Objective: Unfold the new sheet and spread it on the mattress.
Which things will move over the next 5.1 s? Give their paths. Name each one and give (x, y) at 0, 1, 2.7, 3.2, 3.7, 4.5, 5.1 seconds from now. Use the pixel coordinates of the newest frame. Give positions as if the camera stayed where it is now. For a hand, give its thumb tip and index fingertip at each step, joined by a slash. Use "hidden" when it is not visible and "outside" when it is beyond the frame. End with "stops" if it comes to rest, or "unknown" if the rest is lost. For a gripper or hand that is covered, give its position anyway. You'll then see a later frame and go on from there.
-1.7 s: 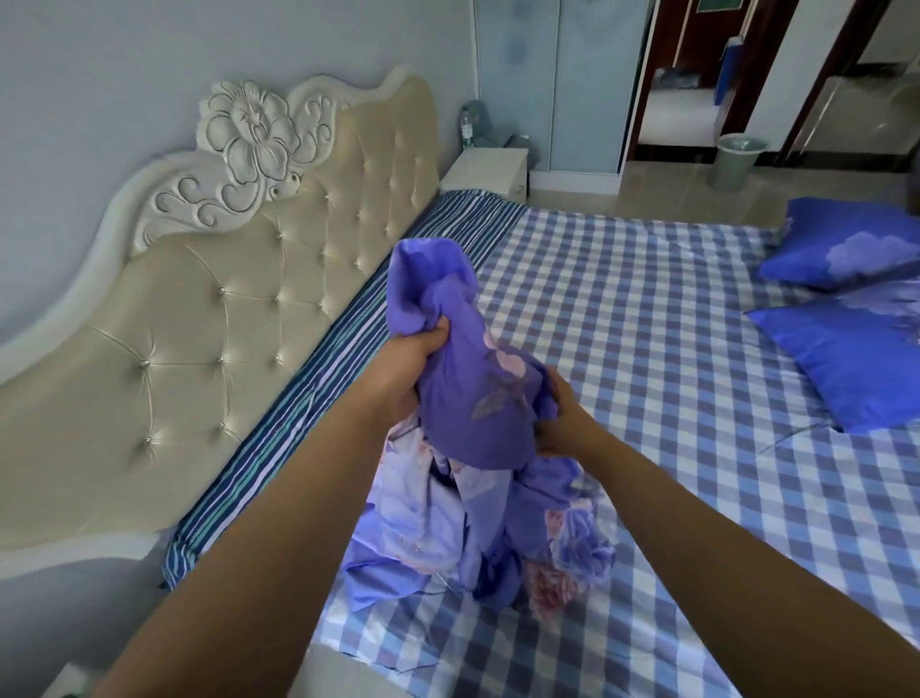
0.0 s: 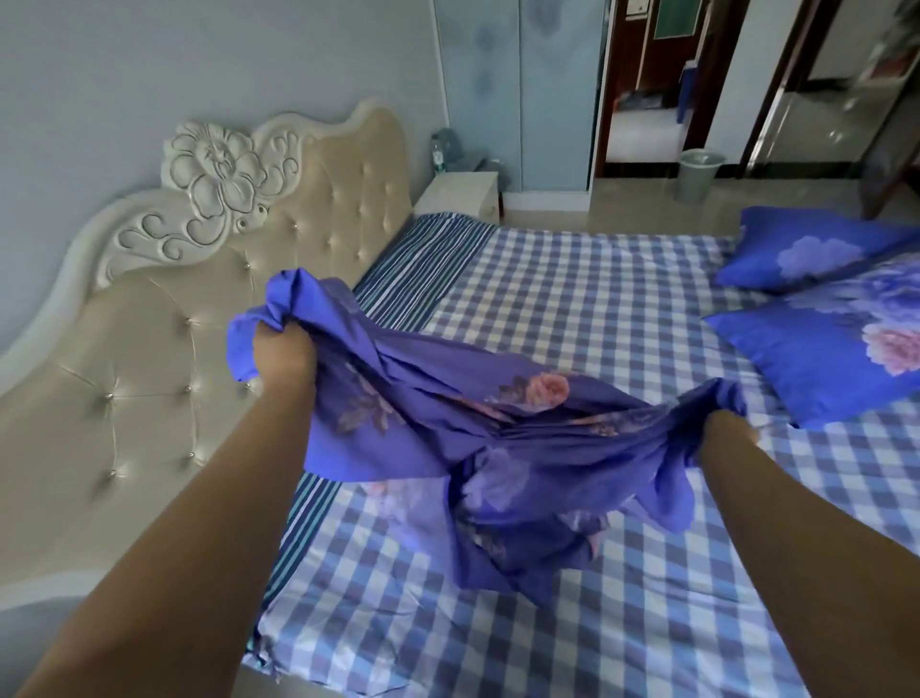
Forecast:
purple floral bed sheet: (489, 446) (472, 418) (480, 445) (485, 392) (516, 443) (498, 457) (489, 422)
left hand: (288, 324)/(298, 323) (311, 291)/(326, 277) unknown
right hand: (684, 427)/(693, 431) (573, 243)/(577, 269) (743, 336)/(725, 335) (444, 412)/(449, 373) (437, 223)/(448, 239) unknown

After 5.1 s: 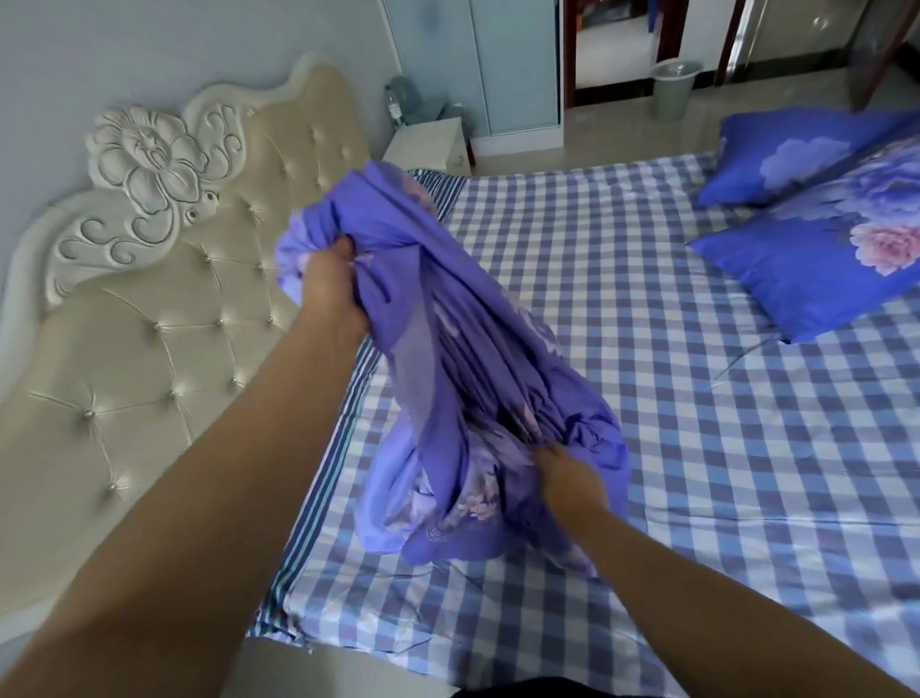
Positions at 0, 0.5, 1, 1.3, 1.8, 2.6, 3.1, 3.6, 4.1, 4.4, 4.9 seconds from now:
purple floral bed sheet: (460, 389) (471, 404) (456, 411) (485, 464) (478, 440) (444, 430) (457, 419) (405, 435) (408, 451) (427, 455) (424, 449)
left hand: (358, 244)/(389, 241) (378, 249)/(406, 245) (259, 262)/(255, 267) (293, 311)/(286, 318) (411, 231)/(424, 243) (356, 277)/(358, 271) (333, 288)/(350, 308) (341, 280)/(351, 291) (321, 412)/(318, 414) (296, 451)/(295, 453) (281, 362)/(280, 356)
right hand: (548, 465)/(538, 441) (584, 460)/(603, 419) (601, 429)/(613, 436) (673, 445)/(708, 431) (460, 369)/(468, 354) (477, 455)/(491, 441) (593, 316)/(640, 309) (441, 379)/(441, 374) (433, 526)/(442, 531) (471, 509)/(478, 512) (499, 389)/(500, 382)

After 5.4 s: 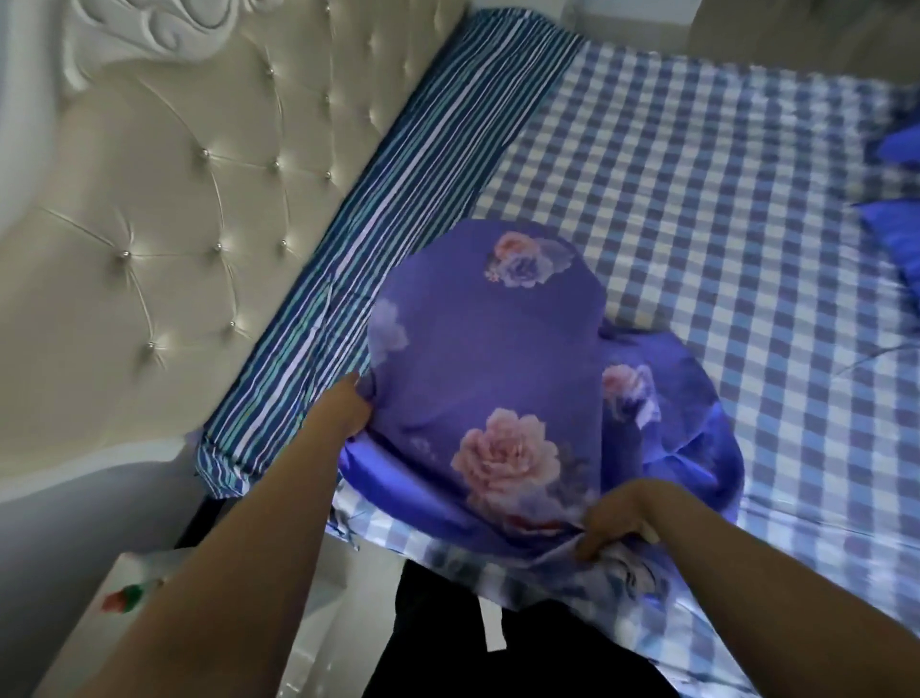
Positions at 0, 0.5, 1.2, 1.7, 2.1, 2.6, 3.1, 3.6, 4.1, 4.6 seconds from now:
purple floral bed sheet: (532, 403) (507, 394) (509, 401) (516, 404) (512, 442) (499, 460) (506, 458) (513, 431) (540, 397) (523, 460)
left hand: (368, 395)/(362, 384) (320, 400)/(330, 387) (429, 379)/(429, 375) (491, 348)/(498, 334) (463, 413)/(488, 386) (465, 463)/(481, 404) (498, 403)/(494, 405) (479, 341)/(477, 335) (399, 247)/(400, 236) (393, 332)/(388, 326)
right hand: (582, 558)/(592, 560) (513, 493)/(515, 479) (550, 357)/(574, 337) (505, 379)/(504, 374) (497, 386)/(515, 343) (525, 495)/(542, 462) (563, 484)/(578, 469) (530, 391)/(542, 350) (785, 325)/(794, 317) (646, 529)/(666, 515)

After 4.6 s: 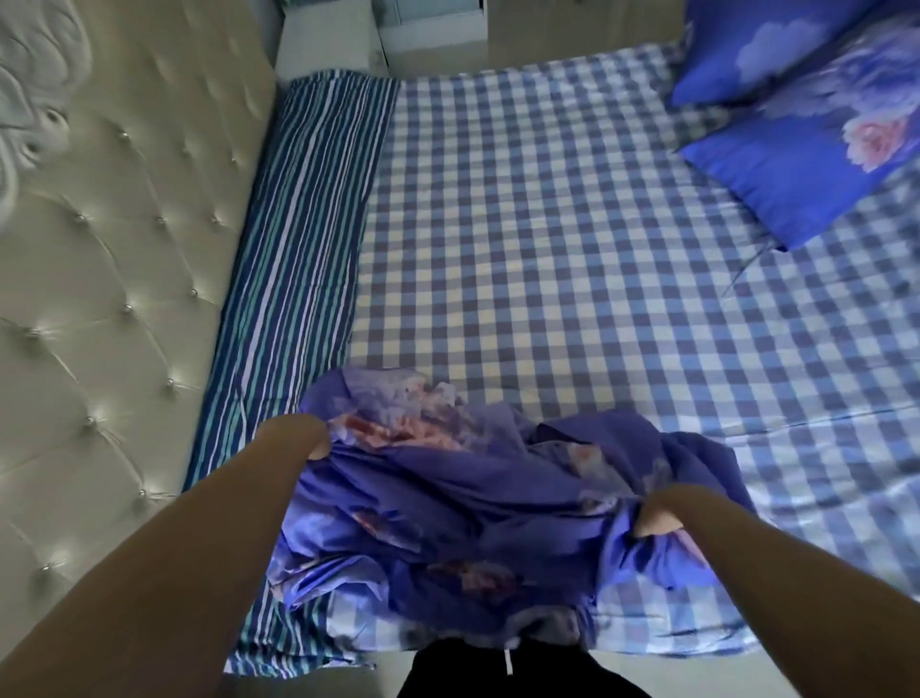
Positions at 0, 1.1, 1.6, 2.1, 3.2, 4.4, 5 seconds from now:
purple floral bed sheet: (496, 504) (505, 296) (458, 347) (394, 416) (366, 511) (296, 588) (309, 572)
left hand: (315, 439)/(308, 432) (442, 150)/(406, 135) (323, 414)/(322, 415) (259, 581)/(264, 581) (224, 625)/(212, 624) outside (165, 677)/(163, 695)
right hand: (630, 520)/(642, 494) (542, 161)/(584, 109) (415, 394)/(423, 391) (323, 538)/(322, 547) (362, 690)/(375, 679) (234, 653)/(211, 624) (203, 605)/(213, 598)

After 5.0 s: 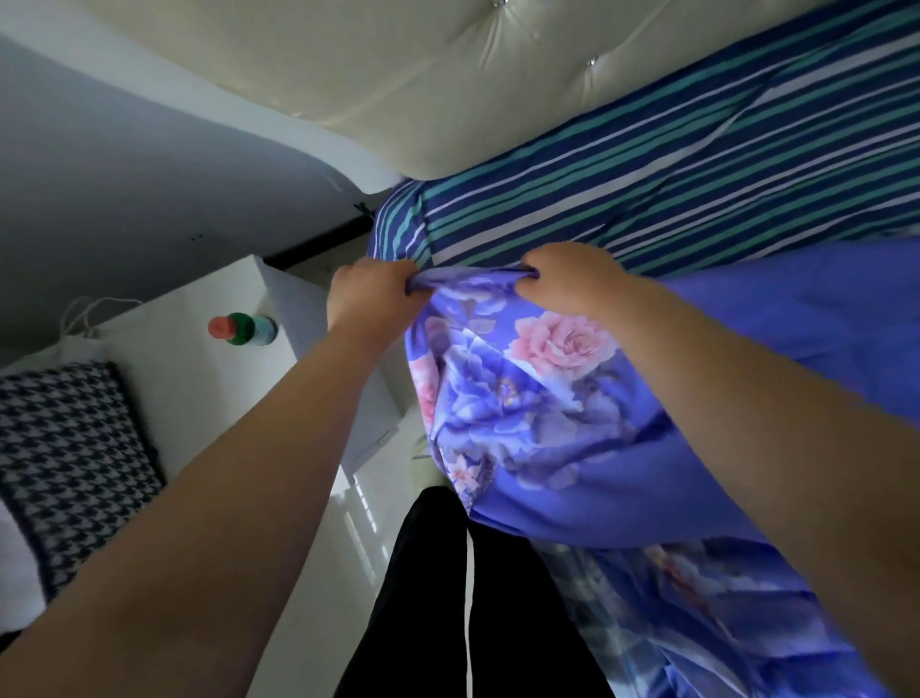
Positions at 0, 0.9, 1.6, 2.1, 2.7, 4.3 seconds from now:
purple floral bed sheet: (654, 446) (674, 383) (640, 372) (635, 308) (620, 303) (594, 326)
left hand: (426, 284)/(407, 292) (350, 263)/(361, 250) (353, 262)/(377, 268) (364, 215)/(374, 199) (395, 214)/(368, 199) (341, 327)/(339, 332)
right hand: (515, 279)/(526, 285) (685, 168)/(690, 170) (613, 230)/(619, 229) (705, 80)/(699, 80) (653, 94)/(660, 78) (486, 402)/(480, 382)

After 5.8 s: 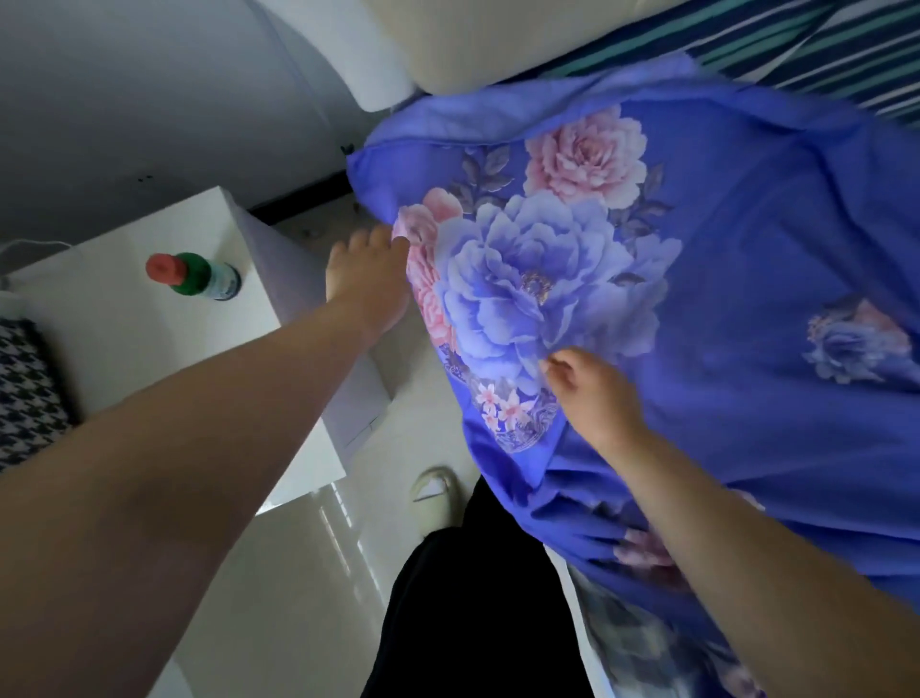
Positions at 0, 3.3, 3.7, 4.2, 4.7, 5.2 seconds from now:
purple floral bed sheet: (668, 338) hidden (751, 201) (729, 205) (730, 230) (777, 301)

